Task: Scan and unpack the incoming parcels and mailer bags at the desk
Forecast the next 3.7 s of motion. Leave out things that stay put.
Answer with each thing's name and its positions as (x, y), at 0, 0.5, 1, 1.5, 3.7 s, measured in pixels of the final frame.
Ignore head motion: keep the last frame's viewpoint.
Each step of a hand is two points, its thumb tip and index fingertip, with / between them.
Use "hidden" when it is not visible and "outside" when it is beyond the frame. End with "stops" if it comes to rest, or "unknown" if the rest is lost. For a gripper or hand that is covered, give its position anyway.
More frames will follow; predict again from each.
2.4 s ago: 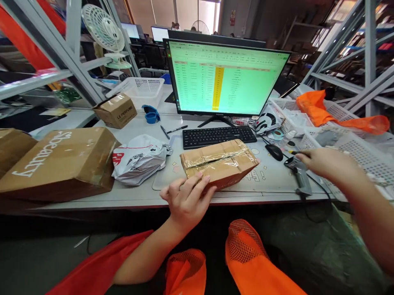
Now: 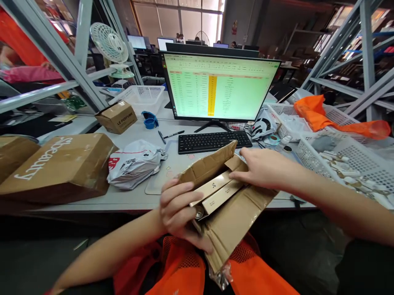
brown Sbeauty cardboard parcel: (225, 201) (219, 213) (215, 171) (215, 160) (285, 169)
flat beige box with small print: (209, 188) (213, 194) hidden hidden (179, 175)
flat beige box with Sbeauty logo: (222, 196) (227, 208) hidden hidden hidden
small bottle with white cap: (199, 213) (193, 214) hidden hidden (236, 167)
left hand: (211, 223)/(203, 201) (207, 212)/(196, 184) unknown

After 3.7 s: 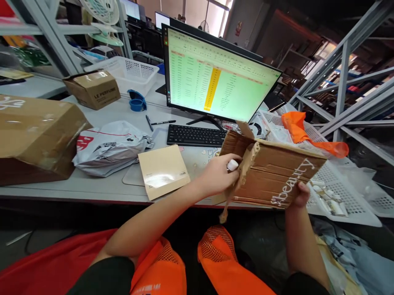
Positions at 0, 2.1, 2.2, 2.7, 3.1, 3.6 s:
gray barcode scanner: (276, 184) (276, 184) (276, 184) (274, 182) (289, 191) (263, 200)
small bottle with white cap: (232, 166) hidden hidden (177, 170) (223, 195) (223, 175)
right hand: (297, 182)/(289, 179) (378, 277)/(372, 266) (310, 238)/(305, 229) (269, 185)/(277, 188) (282, 192)/(283, 191) (259, 212)/(254, 204)

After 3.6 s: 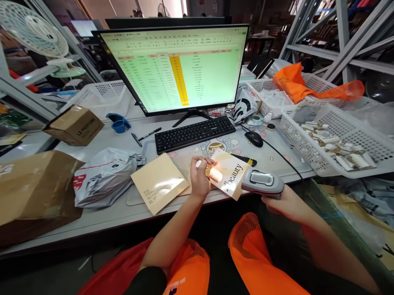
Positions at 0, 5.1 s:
gray barcode scanner: (263, 184) (274, 150)
right hand: (261, 198)/(257, 189) (209, 136)/(211, 134)

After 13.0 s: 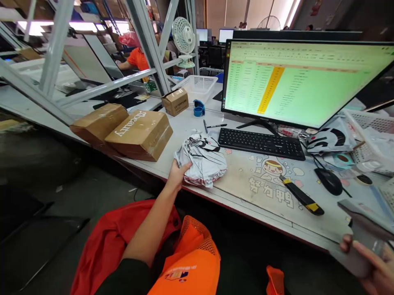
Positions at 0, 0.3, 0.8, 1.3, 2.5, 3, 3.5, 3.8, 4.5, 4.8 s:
gray barcode scanner: (366, 234) (356, 244) (247, 200) (240, 207) (263, 177) (253, 162) (351, 222) stops
white and red plastic mailer bag: (202, 159) (230, 165) (224, 167) (212, 168) (218, 179) (218, 178) (215, 179) (213, 179) (213, 178) (208, 169)
left hand: (191, 164)/(183, 154) (213, 184)/(204, 159) (205, 161)/(203, 165) (199, 154)/(204, 155) (218, 178)/(218, 164) (222, 182)/(219, 161) (216, 177)/(216, 163) (215, 174)/(216, 164) (198, 199)/(209, 195) (187, 167)/(188, 160)
right hand: (345, 243)/(349, 239) (317, 248)/(317, 234) (248, 217)/(248, 180) (236, 219)/(230, 199) (258, 189)/(247, 170) (262, 179)/(262, 177) (343, 206)/(344, 207) (314, 177)/(311, 176) (278, 162)/(283, 158) (296, 197)/(301, 192)

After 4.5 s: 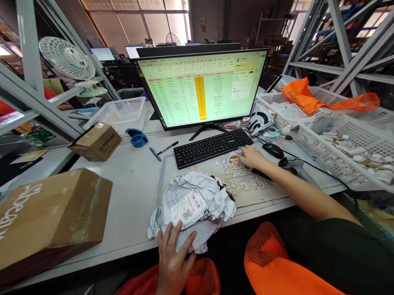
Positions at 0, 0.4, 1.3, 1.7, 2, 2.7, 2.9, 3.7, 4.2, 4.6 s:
black and yellow utility knife: (261, 173) (262, 174) (239, 193) (223, 218) (212, 242) (255, 172) (233, 248) (263, 168) (283, 183) (283, 183)
white and red plastic mailer bag: (191, 209) (180, 207) (175, 205) (172, 207) (177, 200) (180, 211) (187, 207) (187, 212) (184, 216) (188, 215)
left hand: (187, 247)/(195, 234) (151, 227)/(149, 216) (182, 166)/(173, 172) (161, 245)/(136, 219) (152, 226)/(152, 236) (169, 227)/(159, 224) (167, 230)/(167, 237) (167, 225)/(157, 207) (191, 204)/(179, 222) (142, 208)/(132, 223)
right hand: (238, 155)/(240, 150) (264, 177)/(264, 171) (237, 194)/(227, 180) (223, 217)/(213, 203) (216, 230)/(205, 212) (255, 173)/(251, 166) (233, 231)/(219, 215) (261, 170)/(260, 164) (182, 226)/(180, 213) (233, 237)/(240, 239)

